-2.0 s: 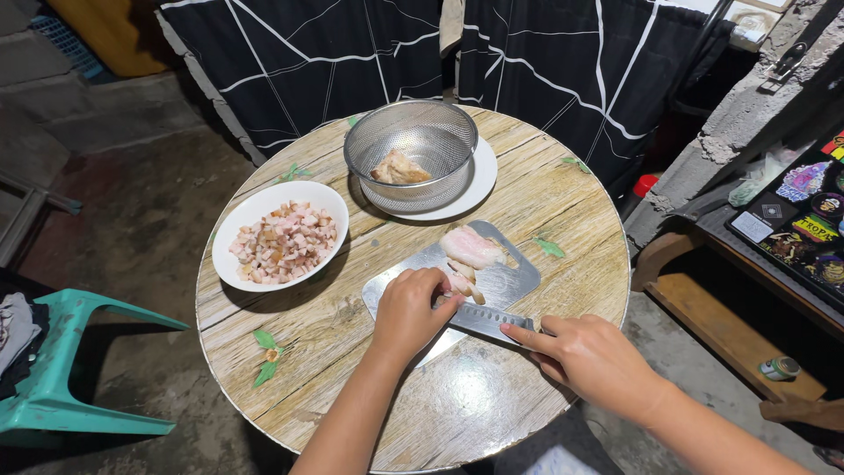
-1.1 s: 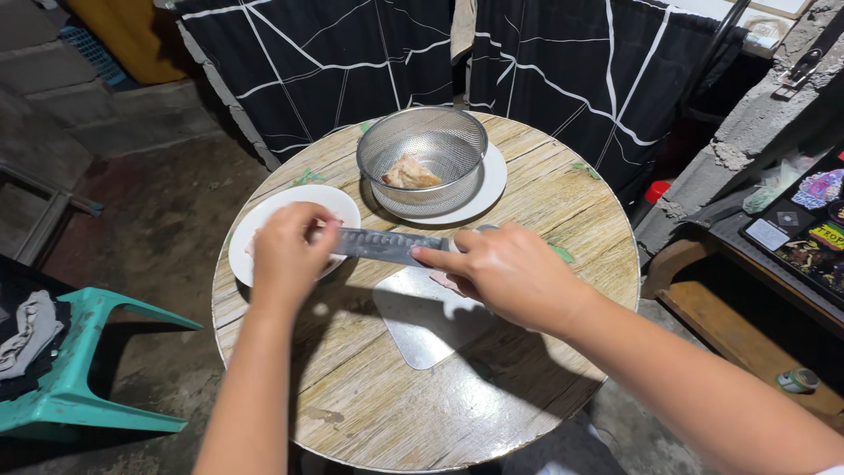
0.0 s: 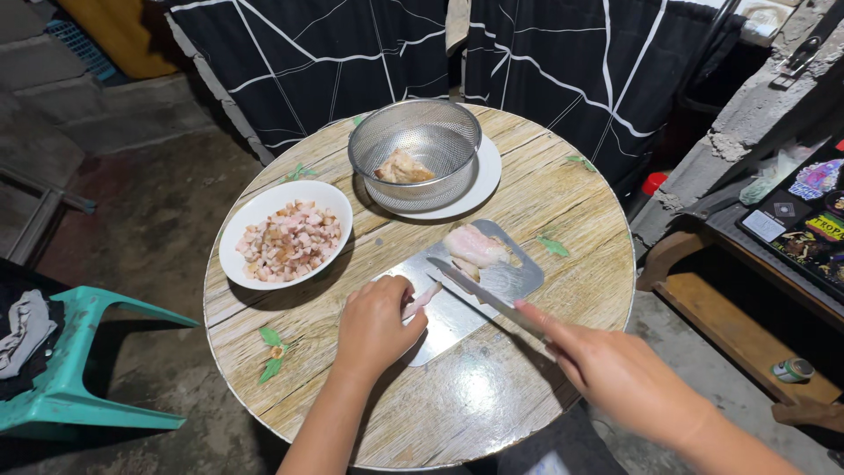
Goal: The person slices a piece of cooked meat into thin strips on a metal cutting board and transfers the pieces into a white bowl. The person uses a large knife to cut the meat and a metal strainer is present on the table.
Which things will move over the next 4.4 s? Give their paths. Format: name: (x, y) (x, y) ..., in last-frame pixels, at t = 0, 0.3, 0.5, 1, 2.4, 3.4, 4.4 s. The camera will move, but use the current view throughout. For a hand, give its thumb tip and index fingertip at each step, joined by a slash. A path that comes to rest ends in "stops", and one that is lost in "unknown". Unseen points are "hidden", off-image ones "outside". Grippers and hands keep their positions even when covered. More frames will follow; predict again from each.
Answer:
large kitchen knife: (494, 302) (483, 318) (476, 312) (493, 322) (480, 331) (476, 335) (485, 338)
pale pink meat strip: (421, 301) (422, 298) (422, 296) (423, 295) (411, 302) (403, 305) (403, 308)
left hand: (417, 312)/(406, 301) (431, 295)/(427, 293) (433, 293)/(429, 290) (434, 293)/(427, 293) (427, 299)/(421, 293) (414, 313)/(399, 294) (400, 314)/(384, 295)
right hand: (551, 357)/(515, 299) (572, 382)/(509, 316) (544, 374)/(495, 314) (570, 401)/(520, 328) (556, 404)/(501, 331) (545, 402)/(495, 331) (562, 401)/(514, 340)

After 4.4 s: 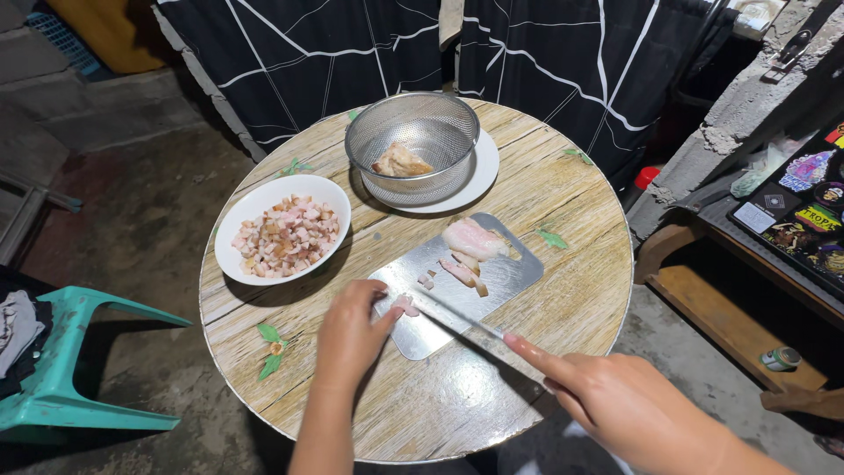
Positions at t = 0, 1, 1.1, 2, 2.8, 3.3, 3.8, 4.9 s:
large kitchen knife: (485, 334) (491, 315) (491, 313) (498, 263) (488, 302) (480, 304) (464, 305) (470, 319)
pale pink meat strip: (404, 305) (423, 283) (423, 282) hidden hidden hidden hidden hidden
pink meat strip: (456, 272) (456, 272) (456, 272) hidden (423, 287) (424, 286) (417, 289) (411, 292)
left hand: (398, 310)/(382, 291) (440, 286)/(437, 281) (438, 286)/(433, 284) (340, 214)/(337, 221) (431, 286)/(420, 279) (432, 288)/(420, 282) (422, 285)/(416, 284) (420, 289)/(414, 287)
right hand: (562, 396)/(514, 336) (537, 351)/(505, 316) (533, 348)/(503, 313) (532, 288)/(522, 254) (565, 363)/(511, 304) (551, 360)/(501, 299) (537, 363)/(486, 307) (538, 385)/(496, 324)

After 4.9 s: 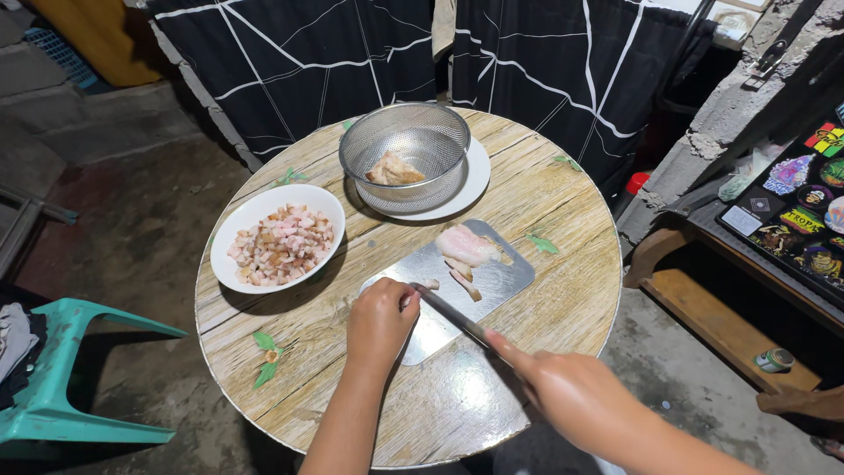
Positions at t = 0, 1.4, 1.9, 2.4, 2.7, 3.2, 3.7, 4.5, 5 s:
large kitchen knife: (466, 325) (440, 315) (459, 331) (477, 334) (458, 324) (482, 338) (505, 330) (441, 248) (506, 262)
pink meat strip: (407, 300) (401, 304) (404, 301) (404, 297) (406, 298) (398, 291) (432, 288) (300, 221) hidden
left hand: (416, 296)/(410, 295) (411, 302)/(405, 298) (412, 301)/(406, 299) (402, 300)/(397, 297) (412, 300)/(404, 297) (397, 288)/(393, 283) (447, 296)/(440, 288) (308, 222)/(302, 213) (469, 295)/(468, 288)
right hand: (534, 389)/(491, 329) (509, 372)/(462, 313) (536, 398)/(483, 333) (542, 389)/(494, 330) (508, 371)/(472, 320) (554, 395)/(503, 336) (544, 366)/(553, 344) (488, 286)/(502, 270) (540, 310)/(553, 313)

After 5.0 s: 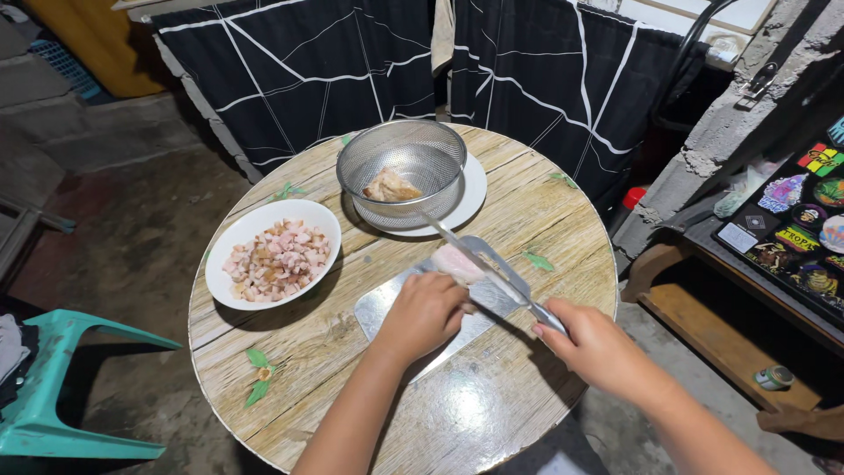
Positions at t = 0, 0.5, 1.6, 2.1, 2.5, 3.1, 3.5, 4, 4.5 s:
large kitchen knife: (501, 281) (474, 327) (452, 325) (495, 349) (454, 332) (480, 358) (471, 346) (446, 347) (492, 357)
brown-tipped meat strip: (466, 306) (421, 303) (414, 312) (412, 315) (408, 316) (405, 323) (406, 324) (398, 324) (405, 317)
left hand: (463, 313)/(463, 307) (423, 310)/(416, 307) (418, 312)/(412, 310) (420, 315)/(410, 311) (416, 315)/(408, 311) (413, 322)/(404, 320) (419, 335)/(406, 319) (409, 331)/(399, 328) (405, 320)/(399, 317)
right hand: (535, 330)/(548, 333) (508, 359)/(524, 350) (482, 354)/(498, 352) (535, 386)/(551, 379) (486, 366)/(505, 360) (510, 390)/(526, 380) (506, 381)/(521, 374) (479, 381)/(496, 375) (534, 395)/(548, 393)

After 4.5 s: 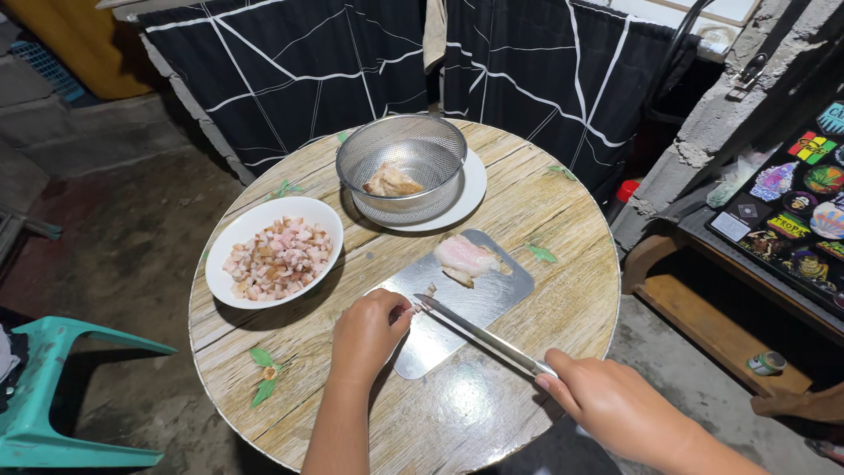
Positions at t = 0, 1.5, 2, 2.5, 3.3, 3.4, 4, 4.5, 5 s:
large kitchen knife: (498, 346) (499, 325) (466, 295) (460, 263) (501, 298) (488, 306) (477, 312) (479, 308) (465, 313)
brown-tipped meat strip: (410, 310) hidden hidden (295, 230) hidden hidden hidden hidden hidden
brown-edged meat strip: (458, 277) (458, 277) (458, 277) (458, 277) (434, 300) stops
left hand: (411, 313)/(404, 310) (437, 289)/(441, 286) (405, 273)/(402, 269) (293, 229)/(289, 225) (434, 306)/(422, 303) (437, 306)/(422, 291) (439, 298)/(431, 295) (445, 303)/(429, 295) (441, 302)/(430, 302)
right hand: (542, 382)/(555, 379) (535, 358)/(548, 341) (504, 323)/(518, 305) (498, 297)/(518, 284) (544, 342)/(533, 306) (539, 358)/(509, 303) (549, 375)/(500, 316) (542, 364)/(498, 305) (528, 374)/(485, 314)

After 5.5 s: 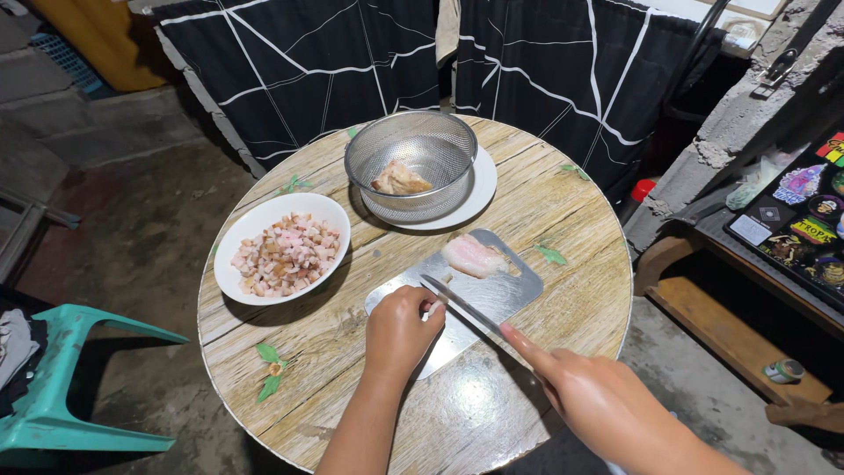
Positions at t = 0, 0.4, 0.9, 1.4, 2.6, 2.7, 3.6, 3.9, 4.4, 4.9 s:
large kitchen knife: (485, 325) (461, 316) (482, 327) (447, 312) (490, 341) (509, 348) (534, 348) (530, 331) (491, 324) (536, 340)
brown-edged meat strip: (433, 309) (430, 310) (424, 304) (417, 310) (411, 306) (410, 305) (427, 299) (440, 294) (435, 299) (415, 288)
left hand: (441, 307)/(431, 305) (440, 308)/(432, 304) (433, 304)/(421, 301) (426, 306)/(421, 302) (421, 303)/(415, 302) (420, 300)/(417, 300) (433, 305)/(426, 299) (445, 300)/(436, 294) (445, 300)/(435, 297) (419, 294)/(410, 284)
right hand: (553, 389)/(504, 322) (514, 371)/(480, 315) (539, 382)/(496, 320) (503, 366)/(464, 310) (530, 379)/(543, 376) (555, 387)/(567, 383) (584, 388)/(598, 385) (573, 378)/(587, 372) (529, 362)/(543, 361) (585, 386)/(598, 381)

